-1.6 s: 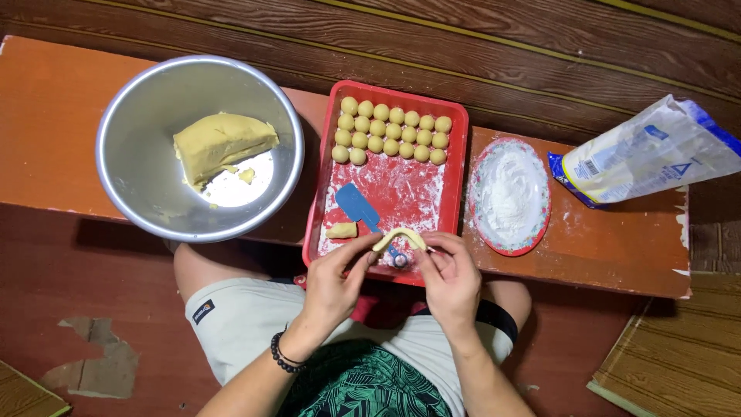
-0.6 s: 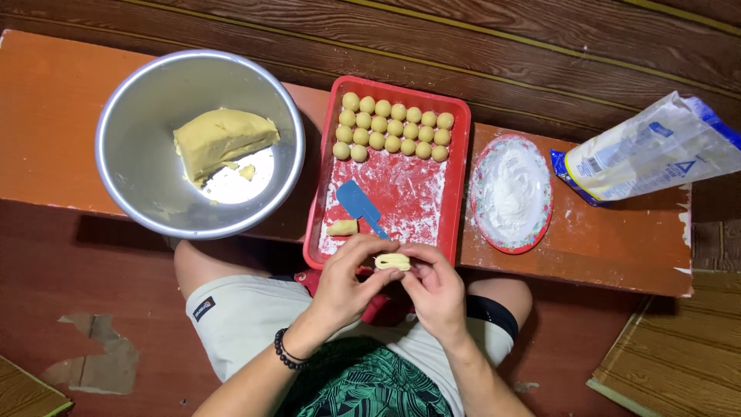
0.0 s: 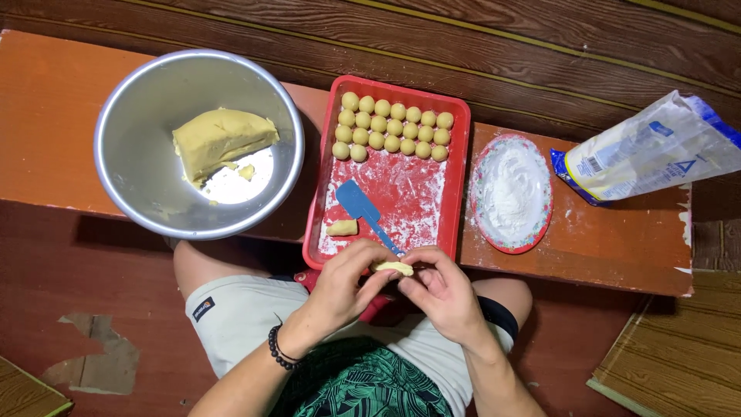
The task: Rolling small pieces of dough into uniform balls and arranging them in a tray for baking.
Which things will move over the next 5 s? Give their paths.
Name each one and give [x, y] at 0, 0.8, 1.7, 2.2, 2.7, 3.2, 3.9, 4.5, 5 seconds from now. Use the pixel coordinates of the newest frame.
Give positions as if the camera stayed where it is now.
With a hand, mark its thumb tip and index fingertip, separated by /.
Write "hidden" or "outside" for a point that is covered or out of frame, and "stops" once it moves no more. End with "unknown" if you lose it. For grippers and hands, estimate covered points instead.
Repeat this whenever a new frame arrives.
small piece of pale yellow dough: [394, 268] [396, 264] [387, 254] [384, 274] [390, 272] [394, 260] [393, 242] [402, 249] [392, 269]
left hand: [398, 272]/[397, 262] [376, 264]/[382, 244] [392, 267]/[377, 232] [398, 283]/[386, 270] [391, 281]/[390, 269] [384, 273]/[388, 260] [371, 250]/[368, 237] [386, 269]/[385, 243] [396, 277]/[395, 260]
right hand: [403, 280]/[406, 261] [422, 271]/[423, 253] [397, 274]/[399, 254] [395, 289]/[393, 263] [399, 279]/[399, 259] [412, 267]/[411, 251] [424, 253]/[429, 237] [411, 260]/[422, 238] [400, 278]/[401, 257]

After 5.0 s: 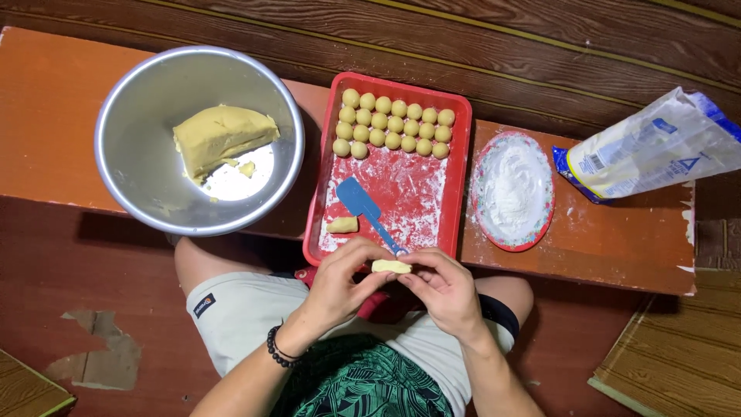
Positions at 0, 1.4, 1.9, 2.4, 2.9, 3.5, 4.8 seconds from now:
small piece of pale yellow dough: [391, 266] [394, 235] [398, 248] [392, 264] [393, 261] [399, 231] [394, 257]
left hand: [395, 274]/[394, 257] [376, 251]/[374, 235] [385, 264]/[379, 245] [396, 270]/[391, 254] [381, 266]/[383, 249] [385, 264]/[387, 233] [383, 265]/[388, 249]
right hand: [399, 275]/[401, 255] [413, 253]/[421, 237] [407, 262]/[411, 239] [398, 276]/[400, 252] [413, 265]/[413, 241] [402, 258]/[412, 229] [409, 264]/[411, 243]

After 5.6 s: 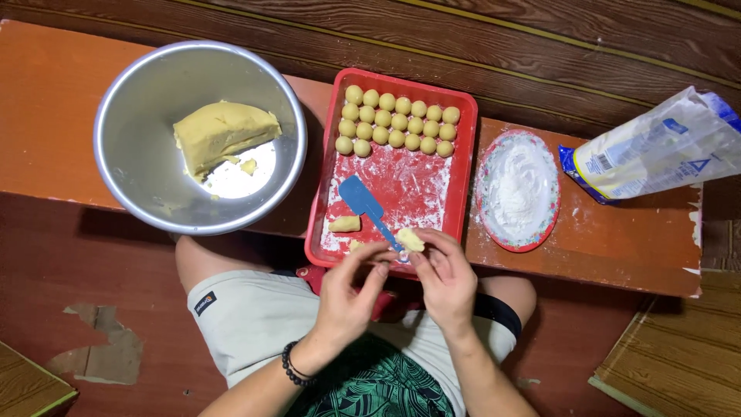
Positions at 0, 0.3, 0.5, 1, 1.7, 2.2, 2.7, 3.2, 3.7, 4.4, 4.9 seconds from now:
small piece of pale yellow dough: [410, 240] [396, 259] [391, 259] [394, 262] [394, 263] [396, 266] [397, 257] [399, 236] [399, 258] [404, 259] [398, 240]
left hand: [388, 268]/[391, 241] [400, 270]/[398, 245] [396, 268]/[395, 252] [394, 270]/[392, 256] [403, 271]/[397, 259] [395, 263]/[395, 254] [382, 264]/[386, 247] [395, 255]/[387, 237] [399, 270]/[392, 242] [399, 270]/[396, 254] [388, 249]/[384, 233]
right hand: [411, 256]/[419, 236] [406, 268]/[408, 246] [402, 272]/[403, 247] [409, 270]/[410, 252] [407, 265]/[401, 250] [407, 260]/[408, 252] [422, 257]/[418, 244] [410, 253]/[419, 241] [402, 267]/[409, 247] [415, 265]/[419, 246] [414, 251]/[417, 233]

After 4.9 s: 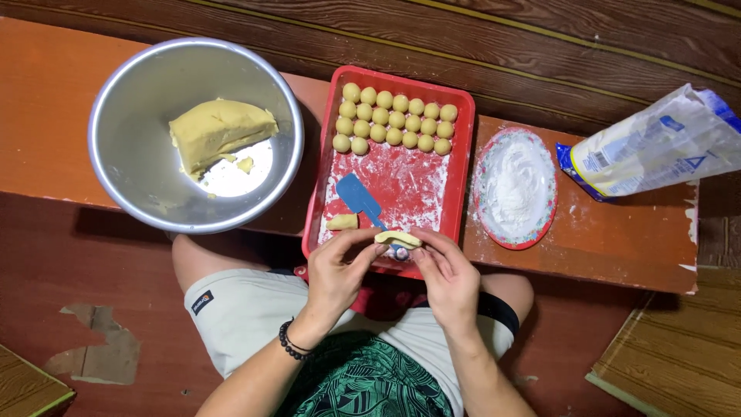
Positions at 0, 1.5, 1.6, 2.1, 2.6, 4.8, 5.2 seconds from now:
small piece of pale yellow dough: [397, 239] hidden hidden [384, 298] hidden hidden hidden
left hand: [387, 248]/[382, 231] [334, 219]/[386, 187] [350, 239]/[389, 202] [353, 249]/[399, 205] [363, 231]/[411, 206] [372, 239]/[404, 225] [385, 260]/[413, 259]
right hand: [413, 249]/[417, 232] [341, 338]/[343, 246] [332, 338]/[336, 244] [354, 333]/[352, 238] [348, 330]/[356, 236] [351, 305]/[363, 231] [370, 291]/[382, 216]

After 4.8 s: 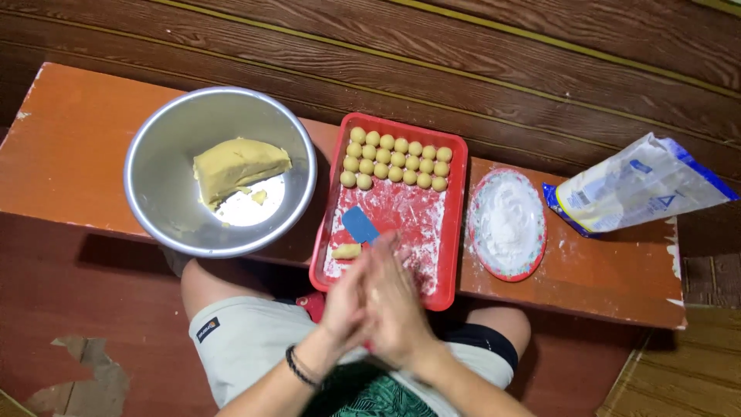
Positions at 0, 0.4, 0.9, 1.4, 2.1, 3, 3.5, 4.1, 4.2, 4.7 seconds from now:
left hand: [377, 263]/[406, 251] [388, 284]/[414, 284] [383, 272]/[404, 266] [409, 288]/[425, 286] [355, 246]/[413, 244] [358, 268]/[388, 253] [400, 256]/[434, 248] [401, 252]/[432, 251] [376, 235]/[412, 229] [371, 268]/[391, 255]
right hand: [360, 321]/[371, 254] [379, 306]/[388, 239] [383, 282]/[385, 250] [365, 287]/[374, 235] [336, 324]/[343, 257] [362, 320]/[365, 261] [365, 284]/[362, 243] [357, 295]/[355, 241] [376, 259]/[377, 217] [368, 267]/[373, 219]

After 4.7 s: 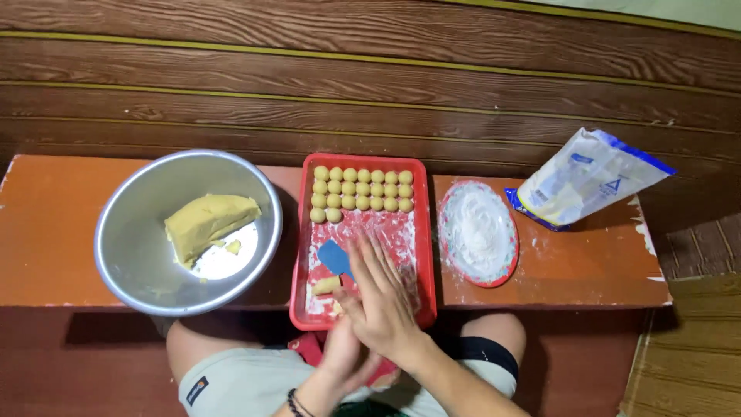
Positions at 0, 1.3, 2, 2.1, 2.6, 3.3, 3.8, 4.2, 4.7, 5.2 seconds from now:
left hand: [352, 295]/[371, 279] [337, 291]/[365, 274] [359, 282]/[384, 275] [336, 285]/[365, 267] [327, 281]/[385, 283] [344, 281]/[378, 272] [327, 283]/[379, 264] [335, 287]/[394, 272] [336, 276]/[354, 249] [334, 256]/[365, 239]
right hand: [336, 294]/[336, 248] [315, 342]/[313, 291] [327, 316]/[324, 268] [316, 337]/[315, 285] [310, 350]/[310, 319] [332, 318]/[327, 270] [328, 338]/[324, 283] [321, 339]/[320, 275] [319, 292]/[321, 244] [316, 305]/[309, 255]

